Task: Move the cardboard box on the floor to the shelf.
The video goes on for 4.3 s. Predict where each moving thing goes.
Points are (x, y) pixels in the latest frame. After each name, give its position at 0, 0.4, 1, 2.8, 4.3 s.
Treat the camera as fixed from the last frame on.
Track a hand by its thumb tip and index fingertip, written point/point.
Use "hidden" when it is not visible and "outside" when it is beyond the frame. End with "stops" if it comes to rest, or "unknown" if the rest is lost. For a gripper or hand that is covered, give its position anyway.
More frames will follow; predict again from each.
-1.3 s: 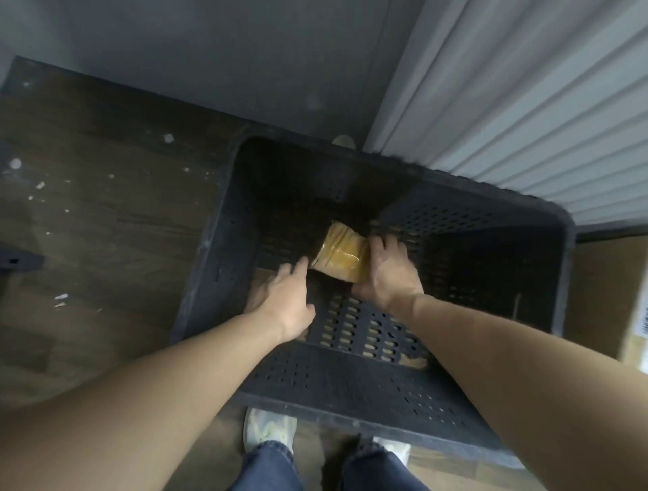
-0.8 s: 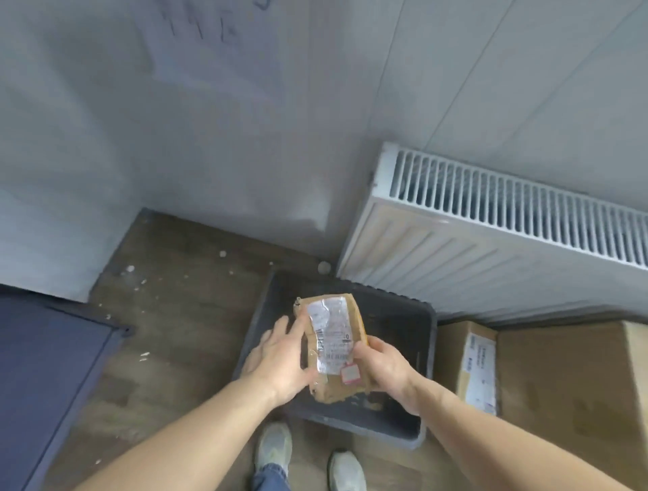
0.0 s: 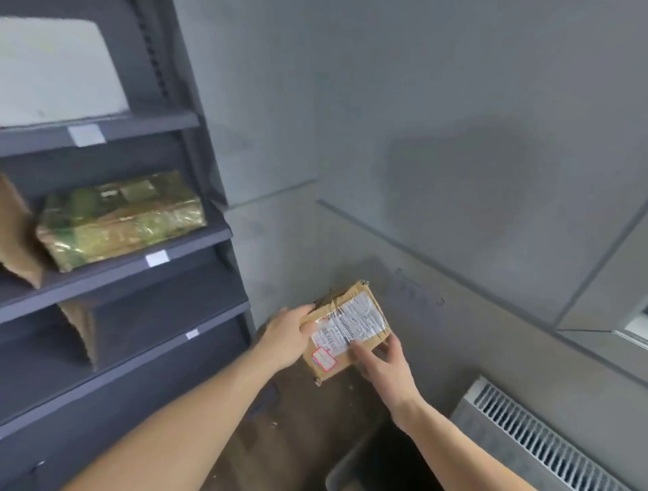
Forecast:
small cardboard box with white shipping label: (344, 331) (181, 376) (117, 320) (3, 449) (191, 352)
left hand: (318, 320)/(319, 304) (177, 318)/(201, 309) (54, 317)/(54, 353) outside (184, 375)/(165, 345)
right hand: (350, 337)/(375, 324) (190, 338)/(184, 316) (143, 315)/(155, 294) outside/(1, 431) (200, 370)/(205, 329)

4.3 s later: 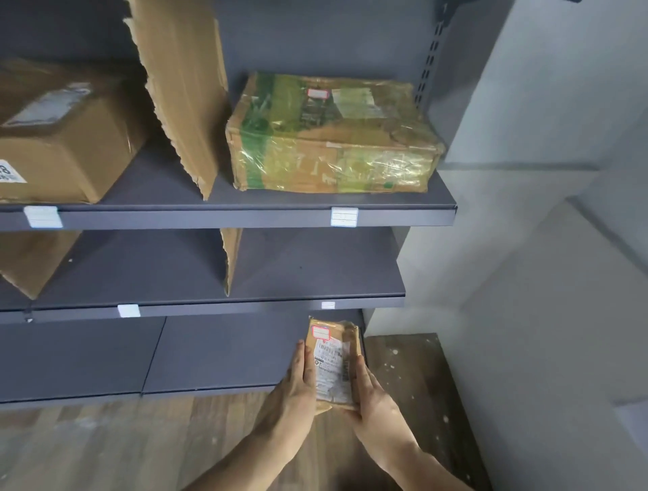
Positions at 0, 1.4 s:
small cardboard box with white shipping label: (333, 364) (318, 255)
left hand: (315, 391)/(307, 338) (308, 257)/(305, 233)
right hand: (336, 397)/(360, 342) (324, 265)/(339, 238)

